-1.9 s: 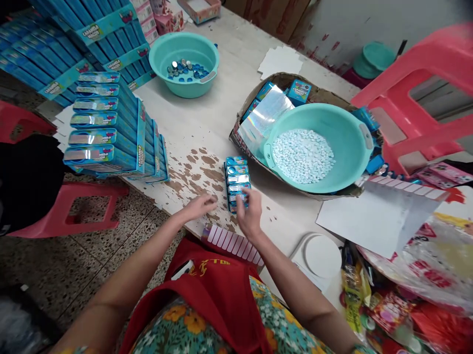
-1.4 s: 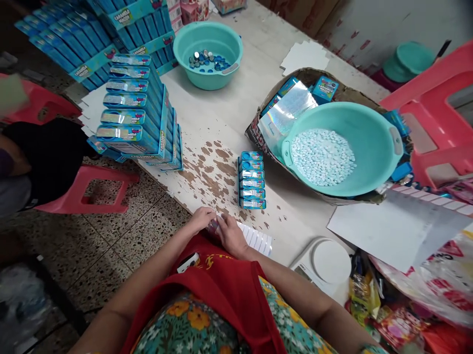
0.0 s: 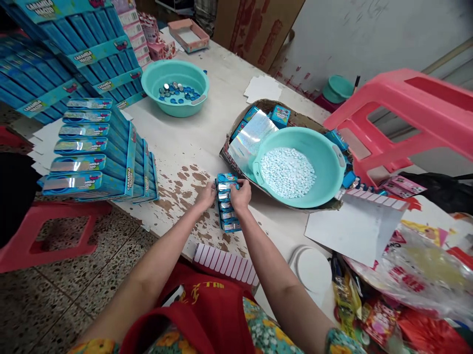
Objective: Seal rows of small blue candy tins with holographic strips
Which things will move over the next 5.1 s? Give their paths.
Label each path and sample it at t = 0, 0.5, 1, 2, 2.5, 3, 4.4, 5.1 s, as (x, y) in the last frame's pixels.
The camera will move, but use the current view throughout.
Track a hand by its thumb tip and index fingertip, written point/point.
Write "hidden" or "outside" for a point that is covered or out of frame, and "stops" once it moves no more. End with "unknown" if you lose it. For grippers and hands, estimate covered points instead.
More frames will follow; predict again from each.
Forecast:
narrow holographic sticker sheet: (225, 264) (225, 264) (231, 263) (193, 323) (208, 302) (223, 271) (220, 262) (221, 262)
holographic strip: hidden hidden hidden hidden hidden hidden (265, 260) (223, 177)
left hand: (216, 190)/(217, 188) (207, 248)/(208, 236) (204, 242)/(201, 246) (214, 298)/(210, 295) (181, 273)/(181, 271) unknown
right hand: (233, 185)/(237, 181) (231, 234)/(229, 224) (250, 293)/(252, 273) (217, 309)/(224, 292) (244, 289)/(239, 285) (257, 266)/(253, 267) (277, 261)/(276, 265) (230, 175)/(230, 177)

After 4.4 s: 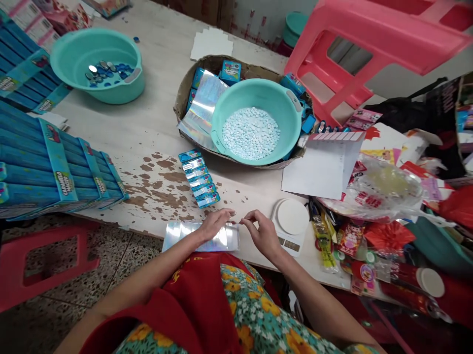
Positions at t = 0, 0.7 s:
holographic strip: (236, 222) (181, 158)
left hand: (231, 215)/(236, 215) (174, 161)/(176, 159)
right hand: (244, 220)/(245, 223) (188, 154)/(189, 155)

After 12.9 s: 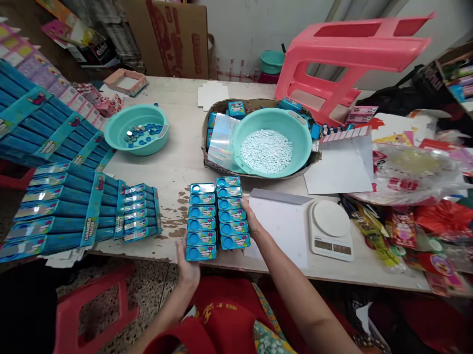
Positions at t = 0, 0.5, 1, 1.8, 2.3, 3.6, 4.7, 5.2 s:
white-backed holographic sticker sheet: (279, 228) (279, 228) (279, 228) (285, 264) (279, 263) (268, 260) (245, 259) (245, 259)
holographic strip: hidden hidden hidden hidden hidden (275, 238) (284, 233) (230, 217)
left hand: (179, 239)/(191, 228) (187, 232)/(194, 224) (179, 239)/(190, 232) (278, 238)/(278, 228) (270, 242)/(271, 236) (276, 240)/(273, 247) (289, 240)/(289, 245) (223, 228)/(222, 225)

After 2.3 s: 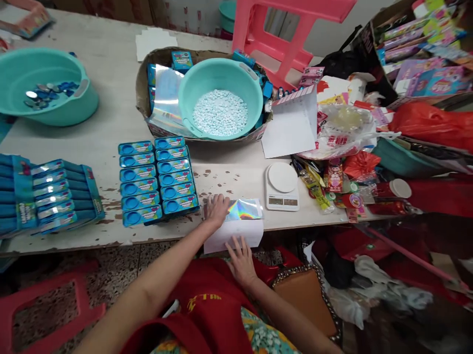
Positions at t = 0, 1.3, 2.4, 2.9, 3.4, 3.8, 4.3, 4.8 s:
white-backed holographic sticker sheet: (234, 225) (219, 222) (196, 226) stops
holographic strip: hidden (233, 203) (228, 192) (165, 183) (150, 176) (127, 184) (134, 179) (138, 177)
left hand: (227, 208)/(229, 203) (229, 204)/(227, 211) (225, 193)/(228, 199) (142, 189)/(147, 188) (114, 179)/(121, 171) (95, 182)/(100, 182) (107, 178)/(112, 176) (112, 192)/(116, 187)
right hand: (229, 263)/(226, 247) (238, 202)/(234, 197) (228, 185)/(233, 187) (153, 171)/(161, 174) (140, 163)/(151, 167) (121, 173)/(128, 176) (134, 172)/(135, 175) (139, 186)/(134, 176)

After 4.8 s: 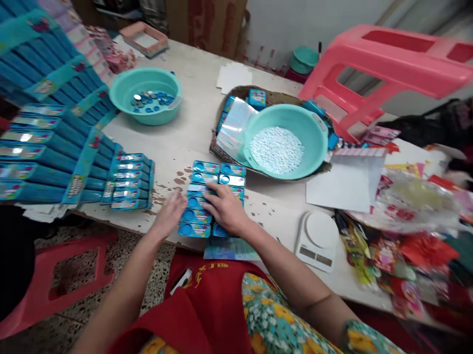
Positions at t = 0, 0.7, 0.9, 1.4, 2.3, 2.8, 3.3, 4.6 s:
white-backed holographic sticker sheet: (233, 250) (245, 254) (243, 254) (242, 254) (232, 251) (232, 251) (232, 251) (242, 257)
holographic strip: hidden hidden hidden hidden (276, 231) (199, 177) stops
left hand: (186, 201)/(184, 194) (257, 238)/(255, 240) (257, 238)/(256, 239) (257, 237)/(255, 239) (278, 235)/(276, 241) (191, 179)/(192, 175) (194, 174)/(193, 175) (254, 241)/(250, 245)
right hand: (210, 204)/(206, 193) (269, 249)/(265, 239) (269, 256)/(264, 248) (267, 255)/(263, 243) (286, 229)/(289, 232) (206, 178)/(209, 182) (207, 174)/(211, 171) (263, 253)/(259, 241)

